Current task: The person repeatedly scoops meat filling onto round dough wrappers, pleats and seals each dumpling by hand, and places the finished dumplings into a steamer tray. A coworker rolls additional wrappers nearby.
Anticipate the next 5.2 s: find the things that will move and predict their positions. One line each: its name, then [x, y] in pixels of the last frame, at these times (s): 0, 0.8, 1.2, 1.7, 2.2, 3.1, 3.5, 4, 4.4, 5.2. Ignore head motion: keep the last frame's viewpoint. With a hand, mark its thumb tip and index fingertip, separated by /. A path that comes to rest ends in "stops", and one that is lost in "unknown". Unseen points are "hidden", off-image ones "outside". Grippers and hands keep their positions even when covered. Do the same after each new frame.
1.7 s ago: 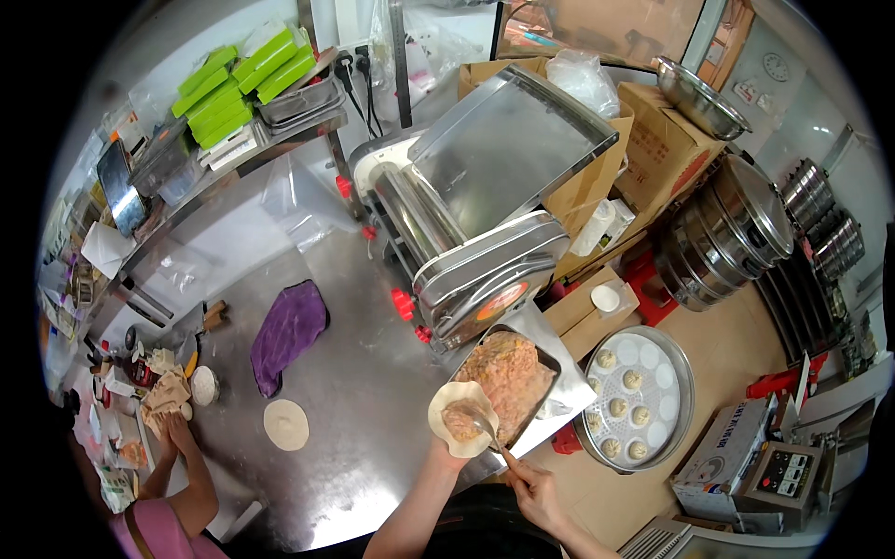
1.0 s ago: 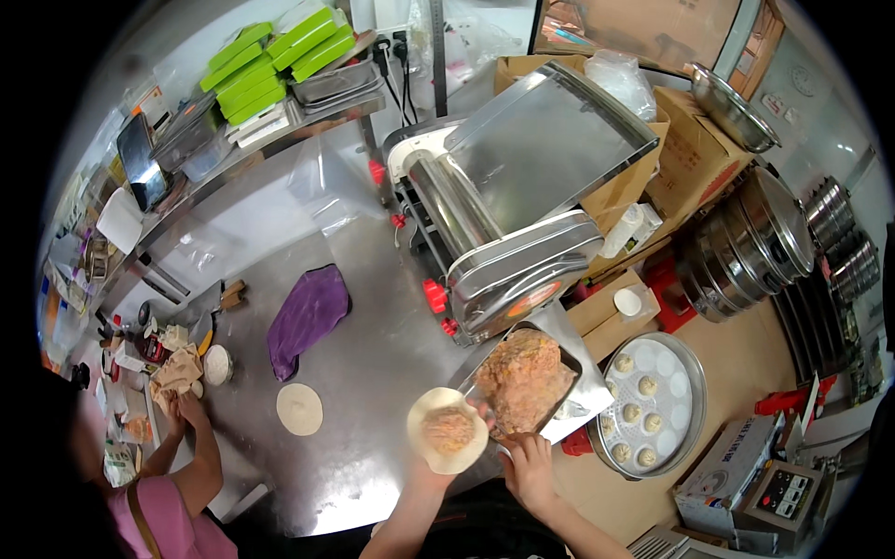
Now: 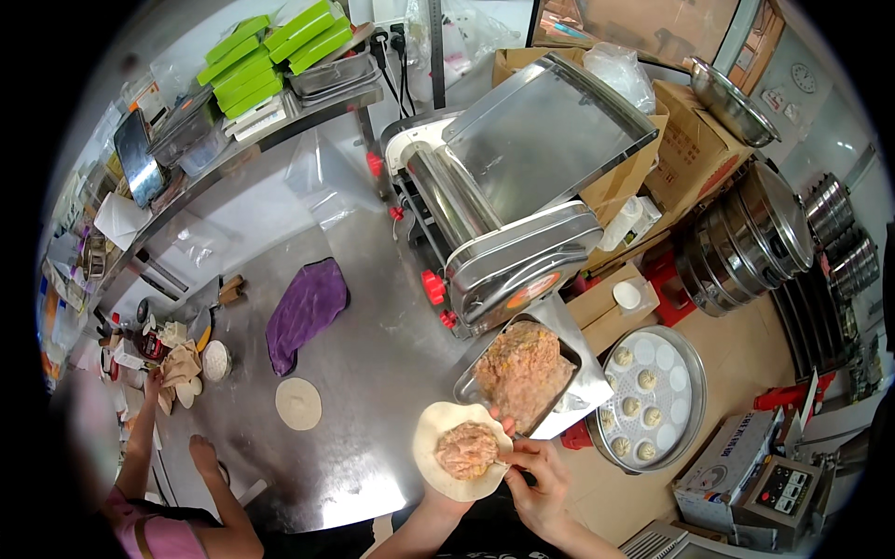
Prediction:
dough wrapper with meat filling (dumpling): [463, 451] [474, 461] [481, 461] [489, 459] [493, 464] [498, 471] [498, 464] [478, 459] [480, 460] [488, 465]
left hand: [441, 425]/[482, 409] [490, 471]/[494, 433] [497, 470]/[496, 438] [506, 465]/[504, 440] [509, 466]/[512, 445] [512, 466]/[525, 443] [504, 470]/[510, 426] [482, 454]/[488, 424] [493, 468]/[491, 429] [493, 460]/[507, 446]
right hand: [505, 465]/[509, 454] [516, 479]/[514, 464] [521, 475]/[516, 458] [523, 475]/[525, 461] [523, 476]/[525, 461] [522, 480]/[522, 464] [525, 477]/[528, 462] [509, 477]/[511, 464] stops

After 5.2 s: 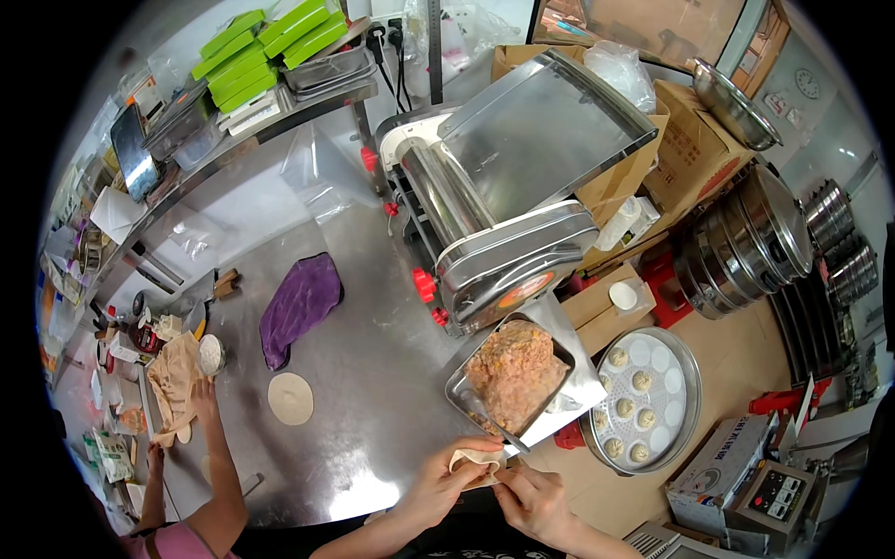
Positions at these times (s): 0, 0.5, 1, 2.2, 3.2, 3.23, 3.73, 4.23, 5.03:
dough wrapper with meat filling (dumpling): [477, 465] [482, 464] [485, 452] [493, 448] [505, 447] [501, 447] [506, 449] [531, 470] [544, 473]
left hand: [482, 461]/[496, 447] [487, 458]/[506, 441] [489, 445]/[493, 420] [496, 453]/[505, 423] [495, 450]/[505, 416] [485, 446]/[500, 413] [484, 414]/[513, 426] [512, 419]/[566, 428] [523, 432]/[569, 441]
right hand: [495, 483]/[501, 467] [493, 481]/[499, 465] [494, 472]/[502, 462] [499, 467]/[506, 457] [503, 466]/[513, 460] [506, 466]/[515, 460] [518, 472]/[518, 458] [550, 476]/[538, 464] [563, 480]/[558, 468]

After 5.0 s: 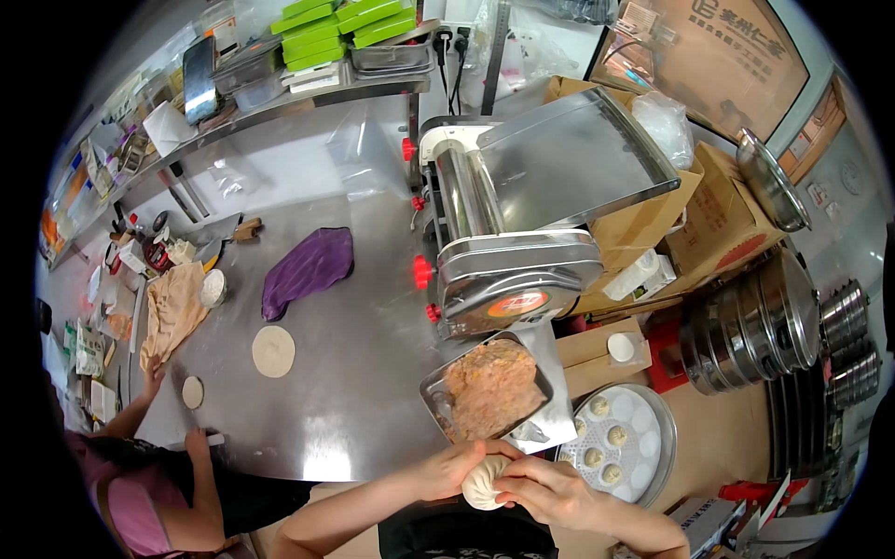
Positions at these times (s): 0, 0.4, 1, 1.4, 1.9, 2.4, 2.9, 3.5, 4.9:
dough wrapper with meat filling (dumpling): [485, 484] [471, 466] [397, 479] [393, 445] [397, 447] [400, 443] stops
left hand: [476, 435]/[522, 463] [443, 462]/[488, 437] [361, 455]/[404, 446] [362, 454]/[371, 422] [371, 456]/[384, 423] [362, 455]/[378, 420] [372, 453]/[387, 423] [370, 447]/[389, 421] [352, 442]/[354, 426]
right hand: [502, 496]/[501, 481] [479, 483]/[490, 465] [390, 494]/[402, 455] [396, 459]/[420, 431] [391, 456]/[395, 434] [415, 455]/[425, 425] [421, 454]/[422, 425] [425, 452]/[425, 425] [495, 401]/[501, 398]

